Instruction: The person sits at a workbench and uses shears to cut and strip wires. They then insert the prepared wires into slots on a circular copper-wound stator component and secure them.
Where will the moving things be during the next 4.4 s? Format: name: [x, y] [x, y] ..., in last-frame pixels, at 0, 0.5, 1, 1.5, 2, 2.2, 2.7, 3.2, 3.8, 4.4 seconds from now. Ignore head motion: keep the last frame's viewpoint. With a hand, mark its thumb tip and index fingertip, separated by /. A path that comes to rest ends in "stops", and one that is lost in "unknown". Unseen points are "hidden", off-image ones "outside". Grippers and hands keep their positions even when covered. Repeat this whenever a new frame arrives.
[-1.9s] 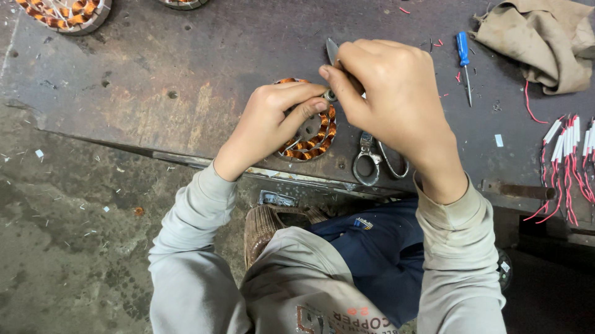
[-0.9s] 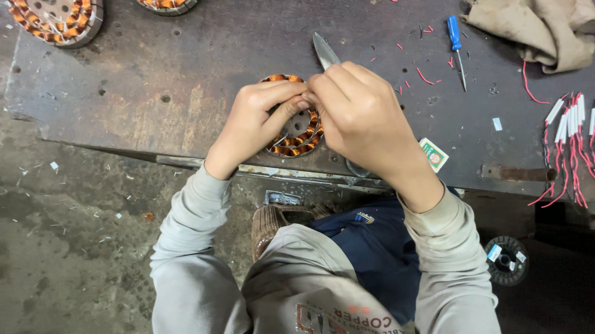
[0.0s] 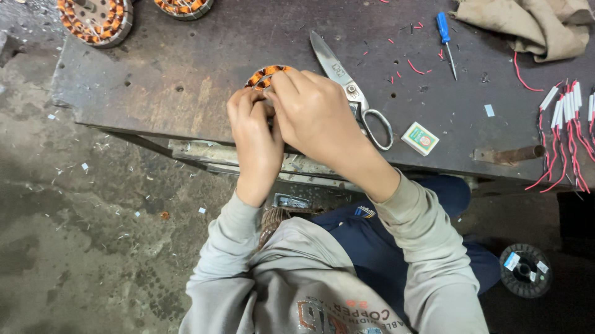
black wire with white sleeve: hidden hidden hidden hidden hidden hidden hidden hidden [500, 99] [483, 109]
pair of red wires with white sleeves: hidden hidden hidden hidden hidden hidden outside outside [453, 98] [444, 111]
left hand: [277, 110]/[270, 112] [284, 102]/[277, 101] [292, 107]/[281, 87] [302, 112]/[294, 97] [311, 111]/[299, 91] [307, 98]/[296, 92] [369, 155]/[362, 148] [591, 80]/outside [499, 69]/[504, 65] [477, 73]/[481, 75]
right hand: [274, 97]/[280, 91] [281, 84]/[294, 84] [265, 95]/[268, 76] [271, 83]/[274, 63] [274, 72]/[276, 47] [361, 63]/[381, 39] outside outside [497, 120]/[497, 119] [496, 128]/[487, 128]

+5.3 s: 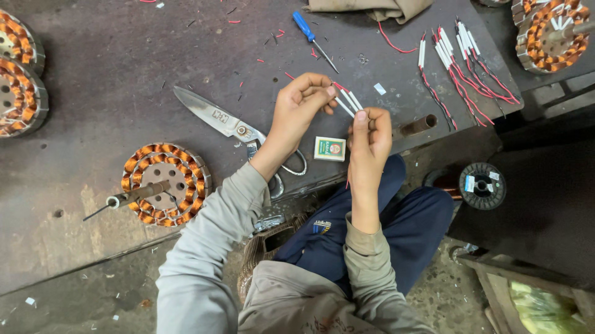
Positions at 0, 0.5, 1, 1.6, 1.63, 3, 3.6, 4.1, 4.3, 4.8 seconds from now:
black wire with white sleeve: [345, 107] [343, 101] [327, 93] [312, 86] [308, 83] [263, 267] [287, 203] [251, 224] [250, 223] [228, 215]
pair of red wires with white sleeves: [353, 101] [359, 91] [369, 58] [352, 97] stops
left hand: [330, 91]/[333, 86] [321, 81]/[326, 80] [302, 77]/[304, 71] [276, 72]/[281, 65] [271, 72]/[276, 65] [255, 286]/[253, 278] [191, 263]/[168, 255] [151, 286]/[145, 287] [201, 271]/[186, 260] [218, 232]/[211, 222]
right hand: [361, 114]/[358, 117] [372, 100]/[365, 106] [375, 69]/[374, 77] [345, 98]/[343, 93] [349, 95]/[345, 91] [276, 268]/[274, 263] [275, 212]/[275, 210] [230, 219]/[231, 217] [233, 221]/[234, 217] [236, 213]/[237, 208]

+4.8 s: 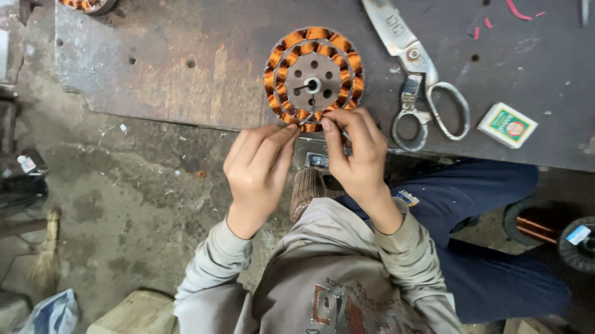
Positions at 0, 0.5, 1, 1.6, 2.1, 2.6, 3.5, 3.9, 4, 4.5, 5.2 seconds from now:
black wire with white sleeve: [316, 118] [315, 121] [327, 131] [312, 129] [313, 129] [314, 128] [318, 125] stops
left hand: [295, 137]/[293, 124] [308, 141]/[306, 124] [307, 143]/[307, 128] [306, 134]/[297, 125] [298, 125]/[296, 115] [303, 143]/[300, 132] [303, 133]/[301, 129] [310, 145]/[307, 138] [311, 147]/[310, 139] [325, 135]/[327, 125] [318, 150]/[319, 140]
right hand: [327, 120]/[331, 115] [324, 121]/[328, 115] [322, 128]/[326, 120] [323, 137]/[316, 118] [312, 138]/[312, 122] [319, 132]/[319, 117] [316, 137]/[323, 122] [328, 132]/[331, 121] [329, 131]/[330, 121] [326, 136]/[331, 127] [324, 137]/[326, 126]

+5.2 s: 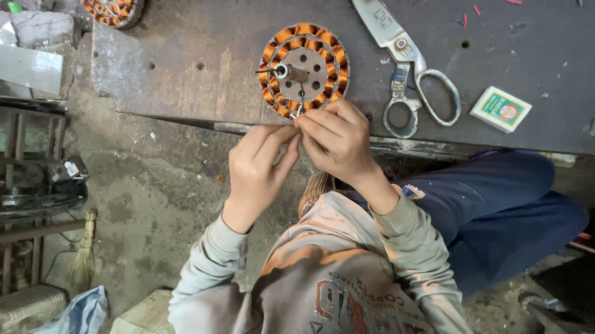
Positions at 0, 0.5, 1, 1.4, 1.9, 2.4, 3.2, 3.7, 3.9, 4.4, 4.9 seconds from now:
large metal shears: [401, 45] [401, 45] [401, 45] [401, 45] [401, 45] [401, 45] [386, 59] [369, 91] [343, 148] [305, 160] [305, 157]
black wire with white sleeve: [296, 118] [295, 119] [294, 112] [292, 116] [292, 116] [292, 116] [307, 131] [303, 107] [297, 107] [300, 117] [301, 119]
left hand: [297, 140]/[292, 128] [289, 127]/[282, 117] [286, 125]/[280, 115] [290, 139]/[285, 129] [293, 138]/[288, 128] [286, 125]/[282, 110] [275, 111]/[268, 107] [262, 95]/[264, 93] [253, 100]/[256, 91] [253, 107]/[254, 98] [257, 111]/[256, 100]
right hand: [304, 128]/[302, 117] [302, 129]/[300, 123] [301, 128]/[297, 117] [300, 125]/[296, 115] [301, 126]/[297, 113] [300, 125]/[298, 115] [391, 133]/[406, 100] [355, 143]/[368, 148] [320, 190]/[332, 166] [315, 205]/[328, 198] [313, 200]/[338, 195]

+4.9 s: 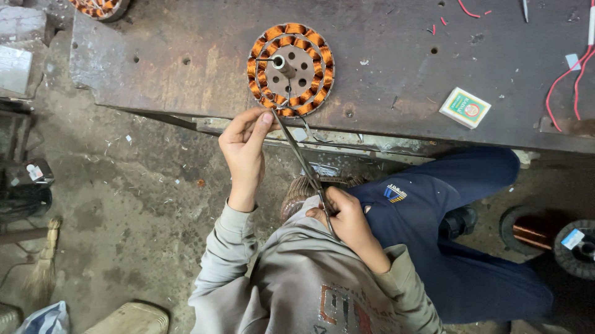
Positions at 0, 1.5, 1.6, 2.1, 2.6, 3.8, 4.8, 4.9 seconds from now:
large metal shears: [307, 168] [424, 42] stops
black wire with white sleeve: [308, 132] [326, 129] [328, 121] [337, 126] [341, 127] [351, 126] [320, 108] [321, 111]
left hand: [267, 119]/[266, 109] [284, 109]/[278, 101] [285, 111]/[278, 103] [283, 111]/[280, 106] [290, 115]/[299, 104] [295, 117]/[298, 106] [295, 116]/[302, 95] [296, 113]/[304, 93]
right hand: [308, 212]/[332, 209] [350, 129]/[368, 113] [319, 133]/[336, 115] [334, 131]/[337, 121] [337, 129]/[337, 117] [340, 124]/[346, 112] [315, 120]/[323, 104] [318, 120]/[325, 107]

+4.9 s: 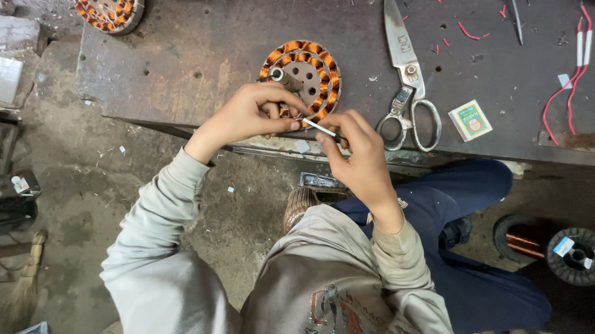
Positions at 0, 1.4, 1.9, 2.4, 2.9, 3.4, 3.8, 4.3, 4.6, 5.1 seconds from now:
black wire with white sleeve: [320, 128] [315, 121] [318, 121] [306, 118] [310, 109] [310, 109] [310, 109] [310, 112] [303, 106] [299, 102]
left hand: [296, 129]/[303, 111] [297, 124]/[300, 118] [294, 127]/[303, 113] [291, 122]/[295, 114] [289, 153]/[293, 133] [296, 158]/[304, 127] [291, 154]/[299, 124] [308, 129]/[301, 116] [309, 123]/[302, 110] [326, 216]/[332, 201]
right hand: [318, 136]/[324, 124] [325, 123]/[331, 119] [328, 128]/[335, 122] [318, 124]/[331, 125] [279, 196]/[279, 187] [282, 200]/[284, 191] [276, 207]/[282, 191] [248, 269]/[244, 260] [254, 271]/[244, 259] [323, 192]/[331, 187]

